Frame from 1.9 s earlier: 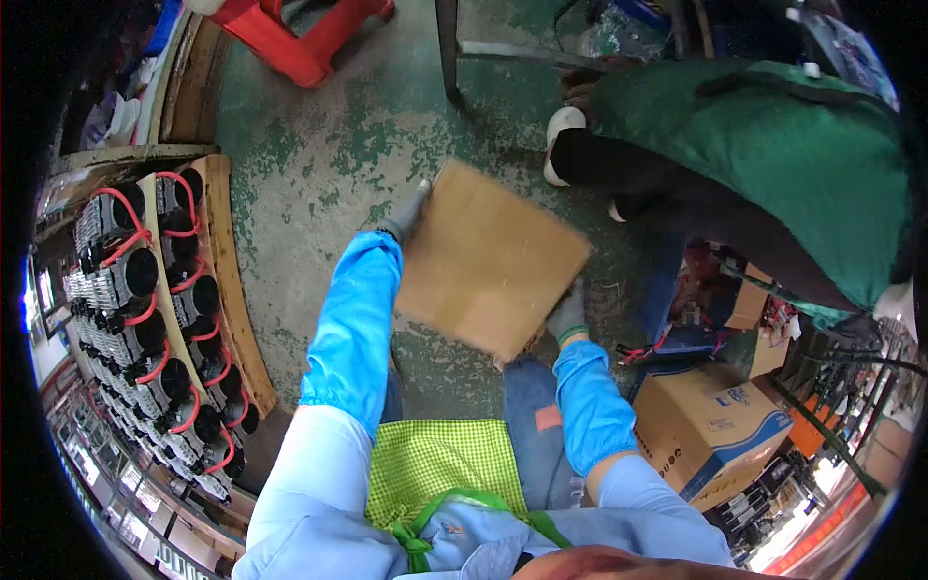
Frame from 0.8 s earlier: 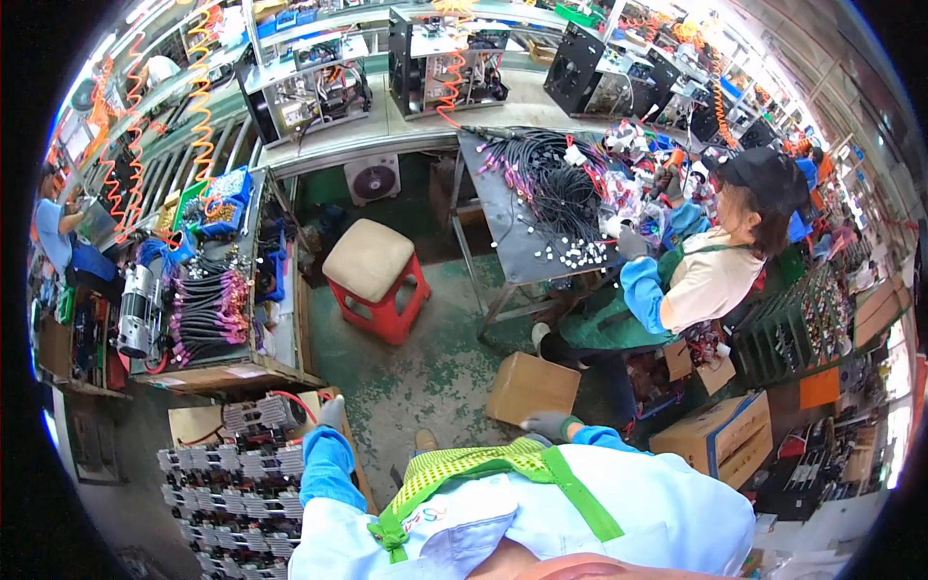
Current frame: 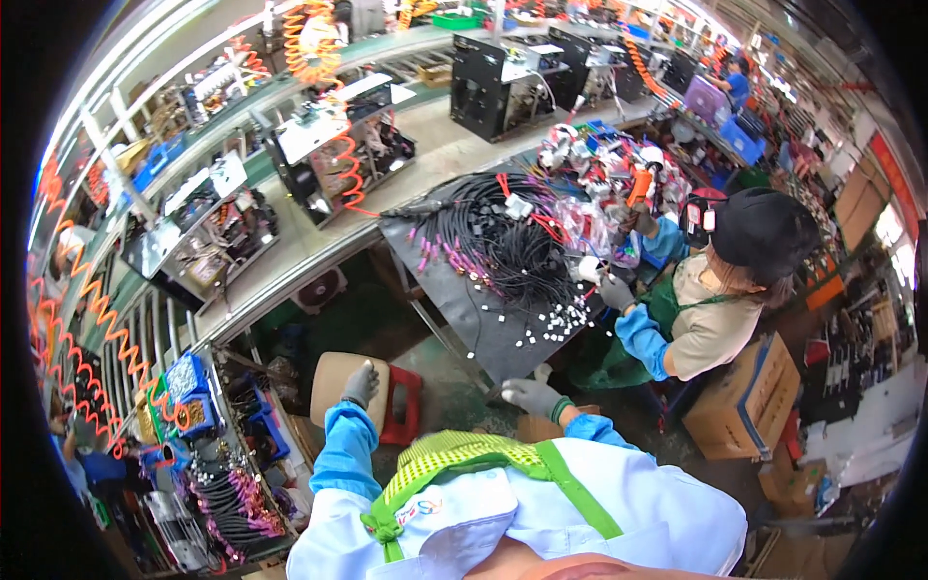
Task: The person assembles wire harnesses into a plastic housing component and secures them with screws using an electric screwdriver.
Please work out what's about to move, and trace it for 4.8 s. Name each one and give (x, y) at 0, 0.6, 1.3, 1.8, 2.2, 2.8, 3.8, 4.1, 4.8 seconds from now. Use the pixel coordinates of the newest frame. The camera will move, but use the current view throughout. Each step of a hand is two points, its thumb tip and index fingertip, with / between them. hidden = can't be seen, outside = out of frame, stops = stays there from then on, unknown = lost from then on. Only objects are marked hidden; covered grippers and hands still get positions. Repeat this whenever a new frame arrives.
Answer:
yellow-handled scissors: hidden (526, 154) (535, 168) (530, 127) (514, 120) (513, 363) (556, 502) (602, 476) (628, 448)
left hand: (367, 363)/(373, 366) (490, 175)/(488, 171) (536, 190)/(533, 188) (529, 142)/(521, 137) (495, 153)/(498, 149) (503, 377)/(515, 359) (477, 439)/(479, 425) (507, 449)/(500, 439) (543, 523)/(532, 524)
right hand: (505, 398)/(504, 392) (502, 398)/(506, 406) (479, 416)/(481, 426) (489, 407)/(490, 420) (506, 258)/(527, 254) (514, 391)/(523, 378) (548, 513)/(560, 502) (600, 480)/(599, 468) (620, 455)/(624, 448)

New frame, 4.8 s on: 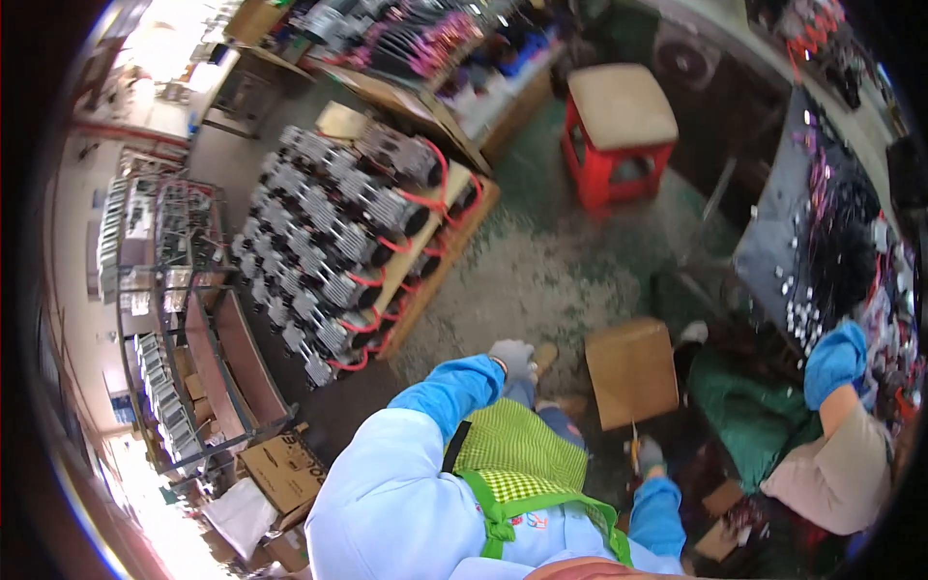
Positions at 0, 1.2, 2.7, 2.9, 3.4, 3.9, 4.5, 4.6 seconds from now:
brown cardboard box: (632, 373) (628, 362) (623, 357) (621, 358) (621, 357) (625, 357) stops
yellow-handled scissors: (635, 448) (629, 379) (640, 334) (638, 341) (643, 336) (673, 328) (641, 411) (638, 412)
left hand: (535, 365)/(529, 353) (605, 367)/(610, 351) (591, 358)/(595, 338) (593, 365)/(592, 339) (594, 366)/(591, 340) (602, 361)/(612, 342) (608, 366)/(622, 353) (613, 373)/(629, 363)
right hand: (623, 441)/(630, 443) (630, 386)/(632, 386) (649, 344)/(639, 333) (646, 344)/(638, 335) (649, 339)/(650, 332) (673, 336)/(677, 328) (641, 410)/(648, 409) (639, 411)/(645, 410)

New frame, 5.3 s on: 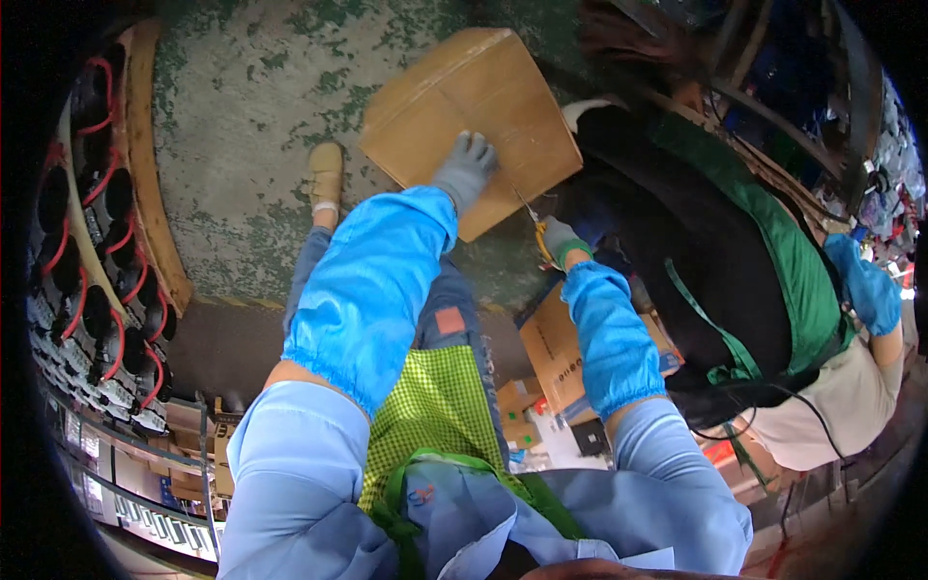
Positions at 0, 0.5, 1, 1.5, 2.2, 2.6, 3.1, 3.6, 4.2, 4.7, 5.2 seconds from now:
brown cardboard box: (471, 128) (476, 122) (473, 130) (471, 123) (473, 123) (471, 123) (465, 124) (463, 124) (467, 138) (455, 158) (459, 150)
yellow-handled scissors: (538, 231) (533, 230) (539, 191) (539, 194) (555, 198) (549, 203) (499, 153) (527, 250) (541, 236) (530, 244) (536, 242)
left hand: (488, 176)/(502, 162) (491, 168)/(503, 156) (469, 187)/(477, 175) (491, 176)/(499, 163) (489, 178)/(484, 174) (483, 187)/(479, 188) (501, 168)/(504, 154) (488, 187)/(483, 188) (472, 221)/(471, 218) (468, 213)/(456, 224) (513, 148)/(509, 152)
right hand: (544, 230)/(546, 229) (535, 230)/(543, 224) (550, 198)/(553, 190) (553, 203)/(551, 194) (570, 199)/(569, 188) (558, 209)/(560, 195) (479, 160)/(490, 137) (531, 247)/(531, 235) (523, 233)/(540, 251) (519, 256)/(540, 244) (515, 255)/(549, 235)

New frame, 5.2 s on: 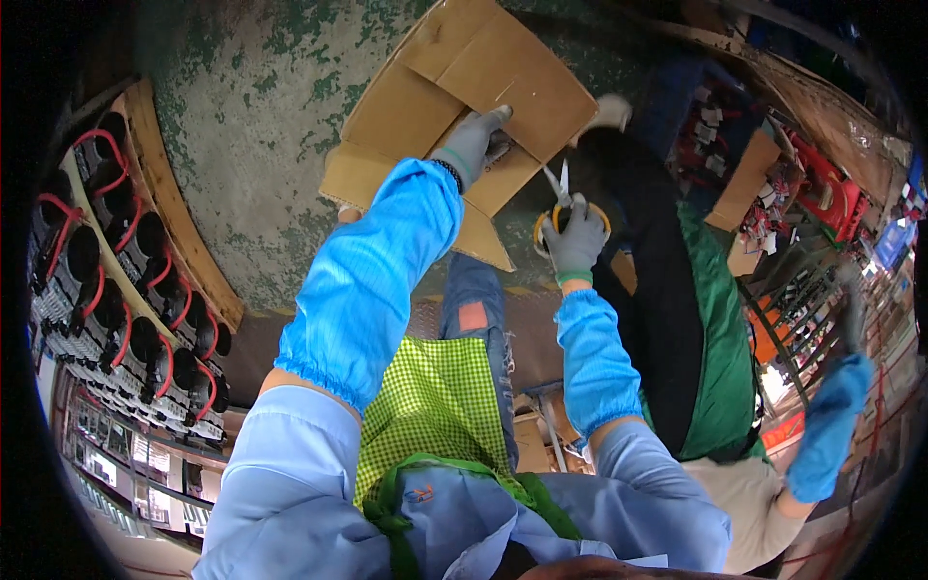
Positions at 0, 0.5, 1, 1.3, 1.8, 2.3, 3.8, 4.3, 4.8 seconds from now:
brown cardboard box: (457, 123) (456, 111) (491, 103) (474, 86) stops
yellow-handled scissors: (566, 207) (558, 198) (575, 249) (562, 303) (910, 197) hidden hidden hidden hidden
left hand: (506, 107)/(506, 112) (509, 104)/(508, 110) (510, 93)/(481, 72) (379, 201)/(367, 183) (250, 271)/(248, 207) unknown
right hand: (545, 225)/(578, 198) (543, 214)/(572, 188) (562, 249)/(574, 245) (561, 300)/(566, 296) unknown

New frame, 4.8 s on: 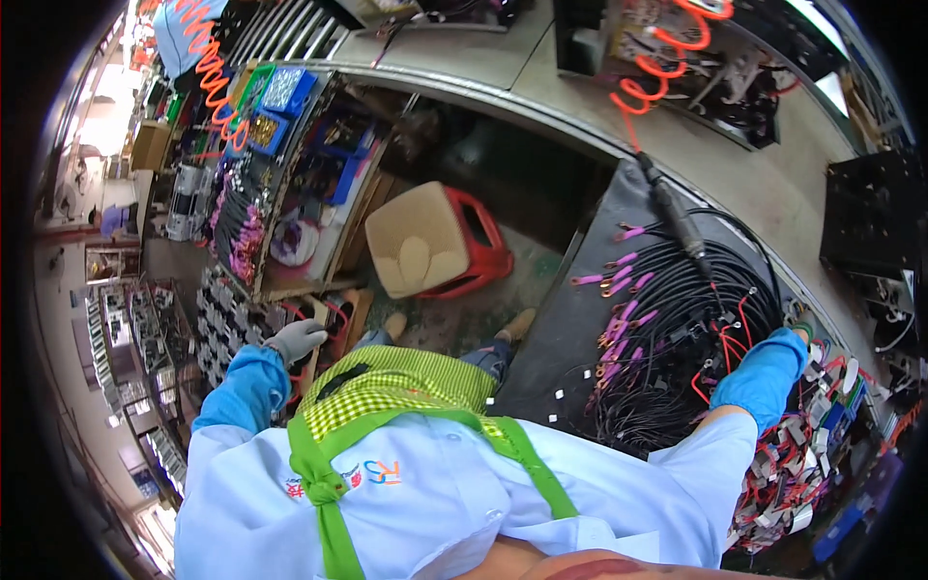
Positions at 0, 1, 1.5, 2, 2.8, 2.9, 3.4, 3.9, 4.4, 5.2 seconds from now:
red stool with beige cushion: (435, 241) (434, 244) (422, 237) (427, 241) (425, 240) (425, 240) (424, 239) (411, 237) (422, 269) (427, 335)
smartphone: hidden hidden hidden (313, 229) (336, 229) (335, 229) (314, 220) hidden hidden hidden
left hand: (323, 337)/(321, 332) (342, 217)/(340, 221) (317, 209)/(315, 205) (301, 223)/(309, 220) (315, 238)/(347, 223) (314, 238)/(345, 223) (330, 219)/(336, 224) (416, 211)/(417, 191) (438, 238)/(432, 203) (426, 291)/(422, 256)
right hand: (805, 305)/(797, 304) (427, 236)/(436, 220) (416, 230)/(429, 213) (420, 232)/(434, 216) unknown

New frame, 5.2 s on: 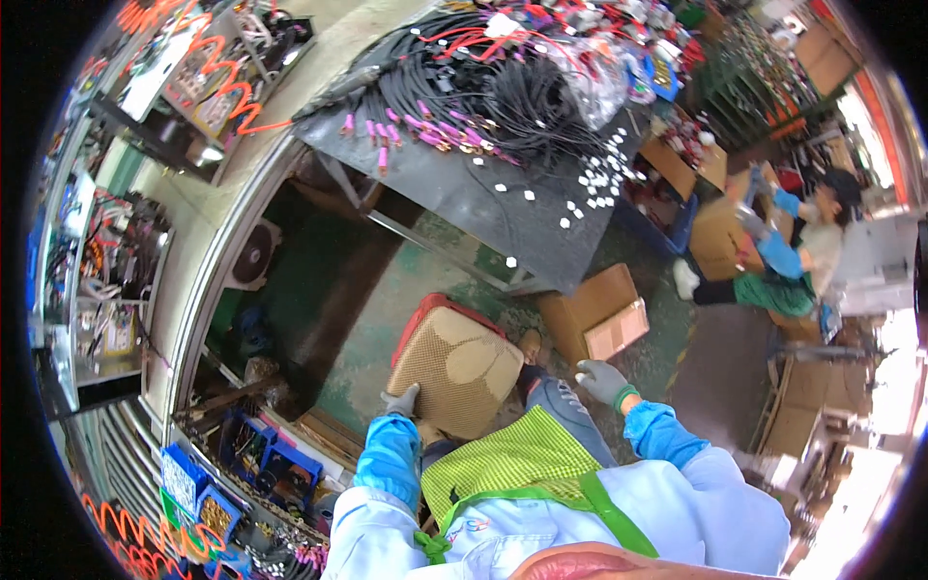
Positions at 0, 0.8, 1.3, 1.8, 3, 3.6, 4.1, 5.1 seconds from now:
red stool with beige cushion: (454, 368) (453, 337) stops
large blue plastic crate: (655, 215) (655, 215) (655, 215) (655, 215) (655, 215) (655, 215) (655, 215) (647, 254)
left hand: (415, 385)/(380, 391) (446, 446)/(433, 436) (446, 395)/(435, 392) (519, 7)/outside outside (639, 141)/(647, 138) (635, 155)/(638, 150) (634, 152)/(622, 144)
right hand: (579, 379)/(582, 366) (577, 416)/(577, 410) (592, 383)/(587, 377) (463, 344)/(466, 343) (511, 357)/(507, 353) (564, 363)/(564, 361) (626, 253)/(631, 248) (597, 258)/(598, 255)

